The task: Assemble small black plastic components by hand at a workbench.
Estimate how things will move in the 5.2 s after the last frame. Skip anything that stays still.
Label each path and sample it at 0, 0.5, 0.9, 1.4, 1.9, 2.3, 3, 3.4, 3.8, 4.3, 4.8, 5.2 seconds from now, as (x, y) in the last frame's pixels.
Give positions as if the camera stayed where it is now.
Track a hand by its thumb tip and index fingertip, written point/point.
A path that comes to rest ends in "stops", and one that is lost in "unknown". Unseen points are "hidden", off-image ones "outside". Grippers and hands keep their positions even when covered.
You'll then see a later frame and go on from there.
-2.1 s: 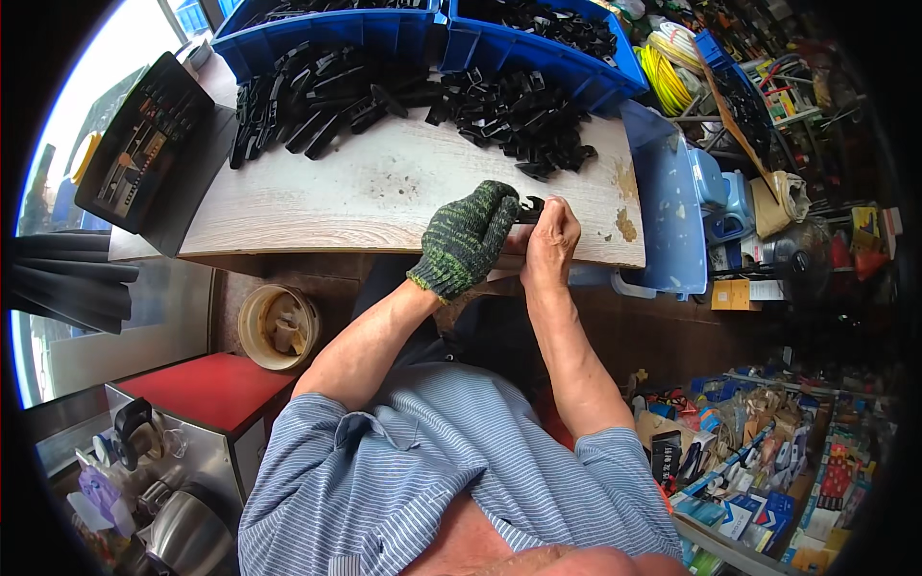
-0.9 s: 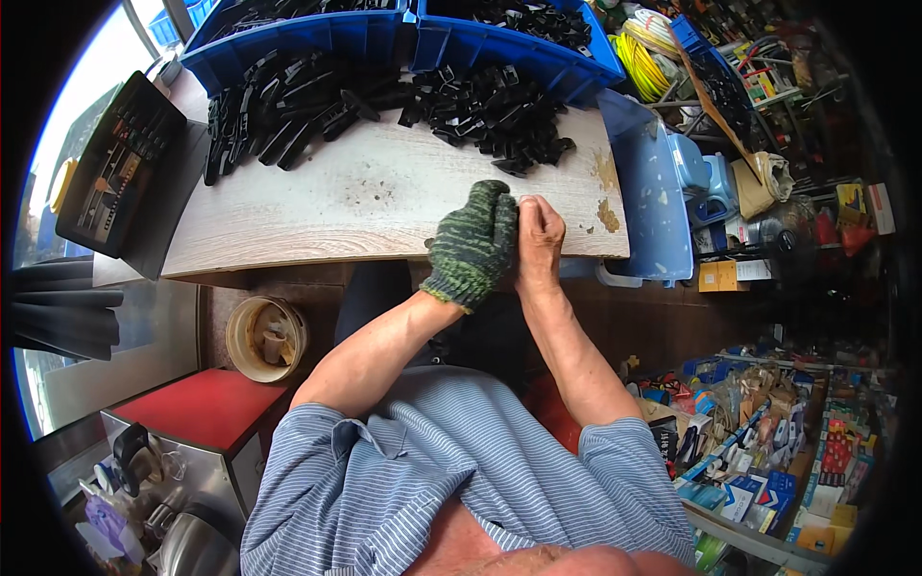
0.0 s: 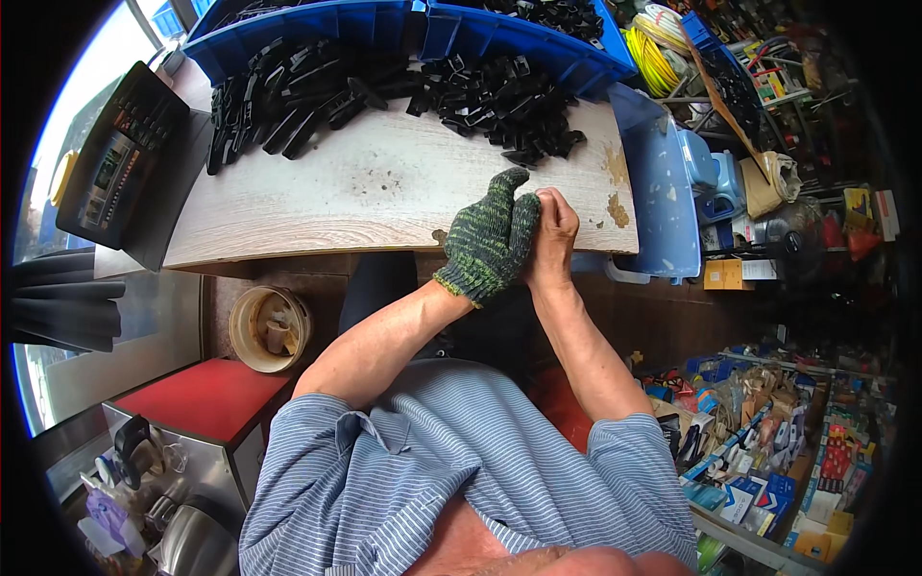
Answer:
long black plastic lever: (530, 205) (549, 198) (563, 193) hidden hidden hidden hidden hidden hidden hidden hidden hidden
small black plastic clip: (539, 199) (560, 195) (575, 192) hidden hidden hidden hidden hidden hidden hidden hidden hidden
small black plastic clip: hidden hidden hidden hidden (583, 141) (551, 183) (541, 198) (538, 199) (541, 197) stops
long black plastic lever: hidden hidden hidden hidden hidden hidden hidden (322, 145) (360, 167) (530, 214) stops
left hand: (530, 205)/(522, 174) (532, 217)/(523, 183) (524, 214)/(516, 178) (538, 224)/(532, 196) (539, 223)/(535, 194) (540, 205)/(549, 167) (324, 143)/(313, 123) (310, 141)/(299, 130) (357, 176)/(345, 173) (510, 215)/(510, 202) (533, 201)/(525, 180) (539, 210)/(529, 184)
right hand: (542, 189)/(531, 210) (541, 197)/(536, 219) (590, 177)/(573, 190) (598, 151)/(613, 138) (577, 145)/(589, 141) (540, 185)/(536, 194) (551, 179)/(538, 202) (550, 182)/(538, 203) (555, 181)/(541, 201) (565, 186)/(538, 192) (552, 193)/(541, 211) (551, 191)/(544, 210)

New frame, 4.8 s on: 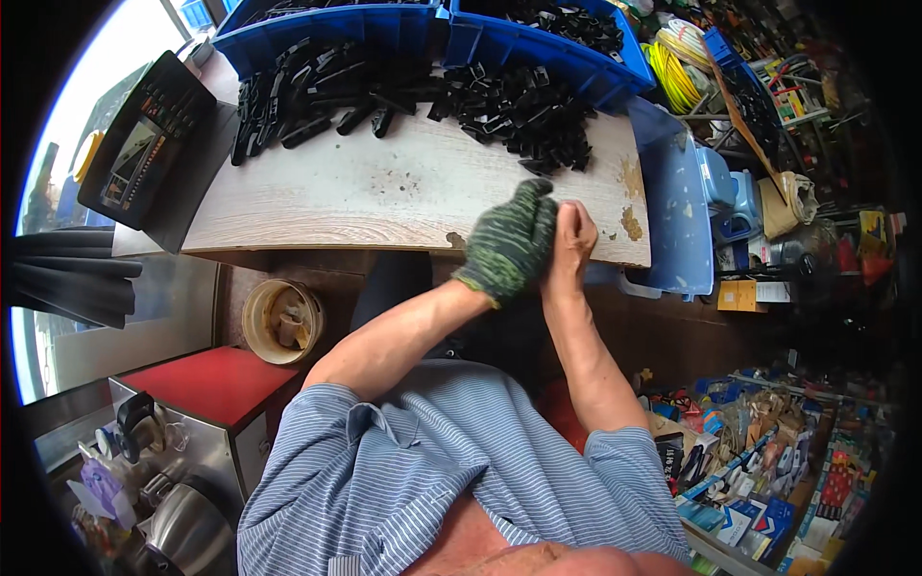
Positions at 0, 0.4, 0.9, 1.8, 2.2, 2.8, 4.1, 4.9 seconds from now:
long black plastic lever: hidden hidden hidden hidden (439, 155) (429, 160) (524, 207) (532, 209)
small black plastic clip: hidden hidden hidden hidden hidden (558, 178) (544, 197) (540, 203)
left hand: (547, 209)/(541, 188) (552, 218)/(544, 192) (396, 101)/(402, 84) (388, 98)/(386, 68) (434, 162)/(424, 160) (517, 201)/(510, 176) (508, 205)/(509, 195) (514, 199)/(513, 181)
right hand: (567, 202)/(555, 220) (566, 200)/(558, 219) (576, 199)/(565, 220) (632, 179)/(622, 192) (589, 157)/(588, 170) (566, 169)/(569, 184) (564, 182)/(542, 193) (556, 194)/(542, 212)

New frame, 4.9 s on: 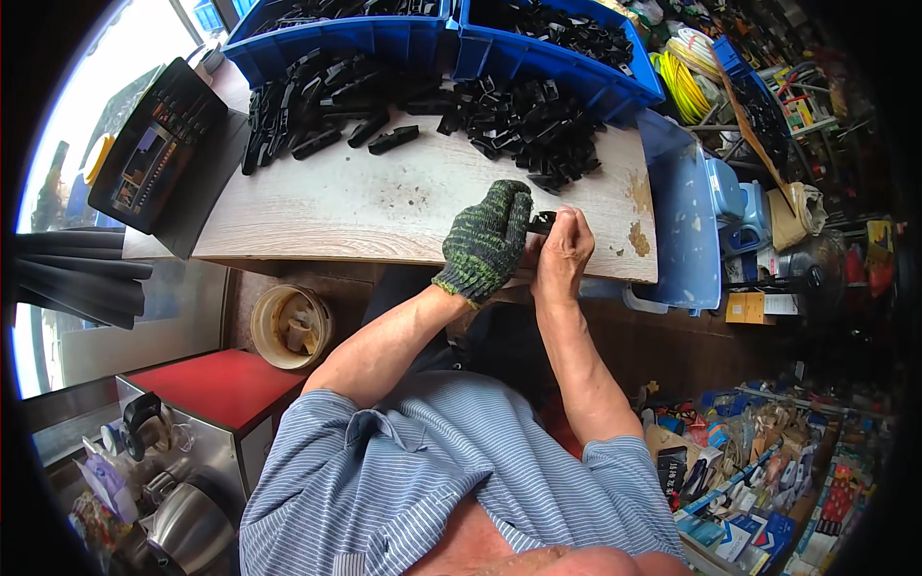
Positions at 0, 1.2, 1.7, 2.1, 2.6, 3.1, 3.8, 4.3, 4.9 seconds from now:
long black plastic lever: (539, 225) hidden (551, 214) (548, 218) (625, 207) hidden hidden hidden hidden
small black plastic clip: (547, 217) hidden (562, 215) (558, 215) (638, 210) hidden hidden hidden hidden
long black plastic lever: (393, 140) (393, 140) (393, 140) (393, 140) hidden hidden (434, 160) (435, 163) hidden
left hand: (521, 214)/(521, 195) (540, 237)/(542, 204) (541, 225)/(533, 205) (543, 230)/(537, 213) (434, 151)/(413, 128) (426, 168)/(424, 156) (433, 165)/(424, 161) (433, 166)/(425, 159) (467, 185)/(469, 162)
right hand: (563, 209)/(549, 227) (559, 210)/(553, 233) (573, 204)/(549, 213) (571, 208)/(552, 220) (650, 210)/(632, 221) (592, 175)/(590, 191) (572, 162)/(569, 179) (566, 164)/(568, 179) (572, 190)/(568, 203)

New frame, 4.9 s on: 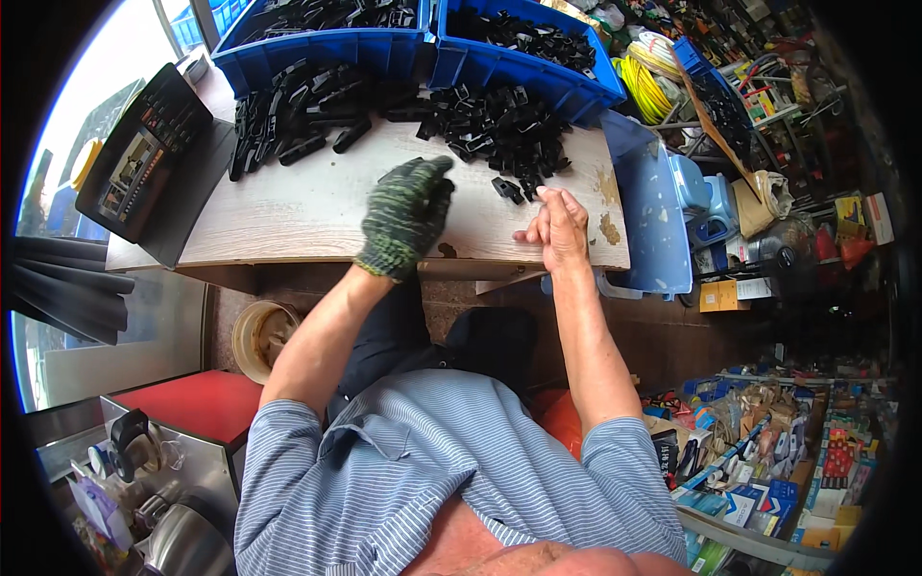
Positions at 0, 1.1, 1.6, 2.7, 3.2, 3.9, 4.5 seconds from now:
long black plastic lever: hidden (458, 186) (509, 220) hidden (518, 212) hidden hidden
small black plastic clip: (542, 196) (521, 207) (518, 211) hidden (529, 209) hidden hidden
left hand: (447, 184)/(449, 163) (447, 197)/(447, 189) (495, 216)/(493, 205) (521, 221)/(511, 199) (516, 223)/(505, 207) (505, 197)/(506, 165) (493, 184)/(497, 174)
right hand: (544, 186)/(540, 199) (532, 196)/(517, 213) (532, 201)/(517, 218) (532, 204)/(523, 218) (539, 197)/(515, 194) (655, 209)/(640, 219) (537, 184)/(529, 196)

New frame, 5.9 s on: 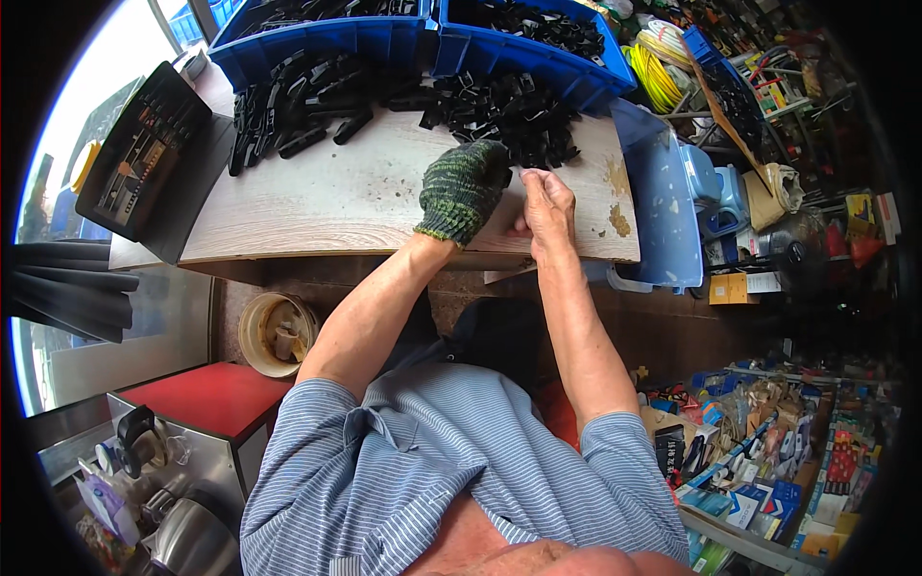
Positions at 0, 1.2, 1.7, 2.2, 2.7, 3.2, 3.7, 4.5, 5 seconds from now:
long black plastic lever: (351, 127) (367, 129) (421, 147) (513, 200) (539, 198) (561, 197) hidden hidden hidden
small black plastic clip: hidden (530, 183) (533, 186) (525, 190) (550, 194) (572, 198) hidden hidden hidden
small black plastic clip: hidden (488, 183) (488, 183) (488, 183) (488, 183) (488, 183) (500, 167) (534, 194) (537, 193)
left hand: (499, 170)/(505, 156) (358, 125)/(348, 128) (414, 158)/(403, 155) (494, 192)/(497, 185) (518, 199)/(511, 180) (487, 176)/(483, 159) (499, 169)/(500, 159) (487, 155)/(482, 131) (392, 144)/(385, 127)
right hand: (525, 167)/(519, 175) (544, 170)/(534, 205) (549, 175)/(534, 205) (543, 179)/(525, 195) (523, 192)/(522, 198) (585, 185)/(570, 203) (614, 181)/(598, 192) (549, 185)/(534, 205) (552, 184)/(538, 206)

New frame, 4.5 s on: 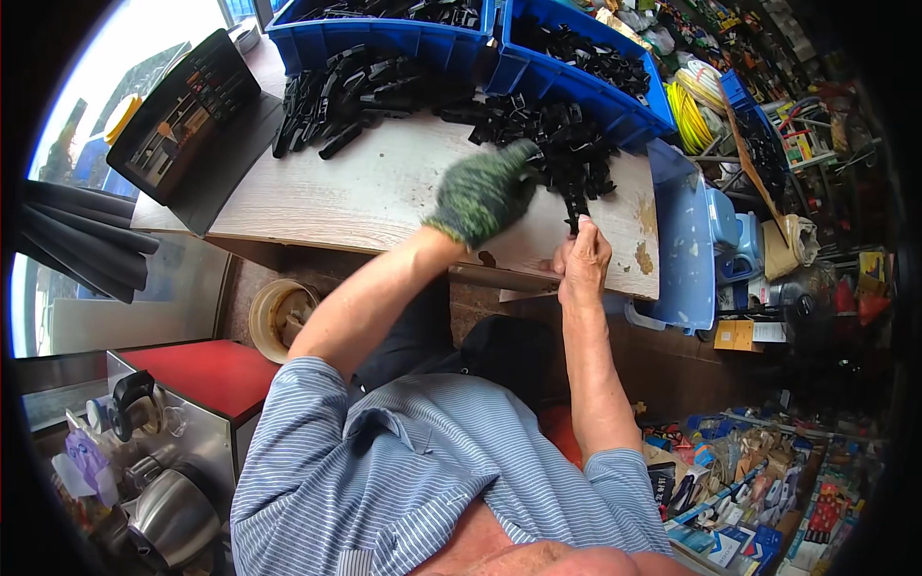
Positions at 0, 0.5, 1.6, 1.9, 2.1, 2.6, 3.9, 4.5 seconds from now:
small black plastic clip: (573, 223) (576, 223) (571, 228) (572, 228) (574, 226) (579, 228) (618, 230) hidden
long black plastic lever: hidden (456, 145) (439, 146) (439, 155) (457, 162) (565, 238) (607, 229) hidden
small black plastic clip: hidden (480, 166) (480, 166) (480, 166) (480, 166) (480, 166) hidden (502, 169)
left hand: (533, 179)/(531, 155) (441, 153)/(437, 135) (436, 166)/(436, 148) (422, 164)/(416, 159) (439, 172)/(435, 161) (551, 228)/(550, 222) (501, 174)/(498, 146) (499, 170)/(496, 163)
right hand: (585, 216)/(569, 233) (588, 216)/(573, 235) (583, 217)/(567, 231) (585, 216)/(568, 233) (586, 217)/(570, 233) (596, 219)/(575, 230) (634, 223)/(617, 234) (593, 196)/(586, 204)

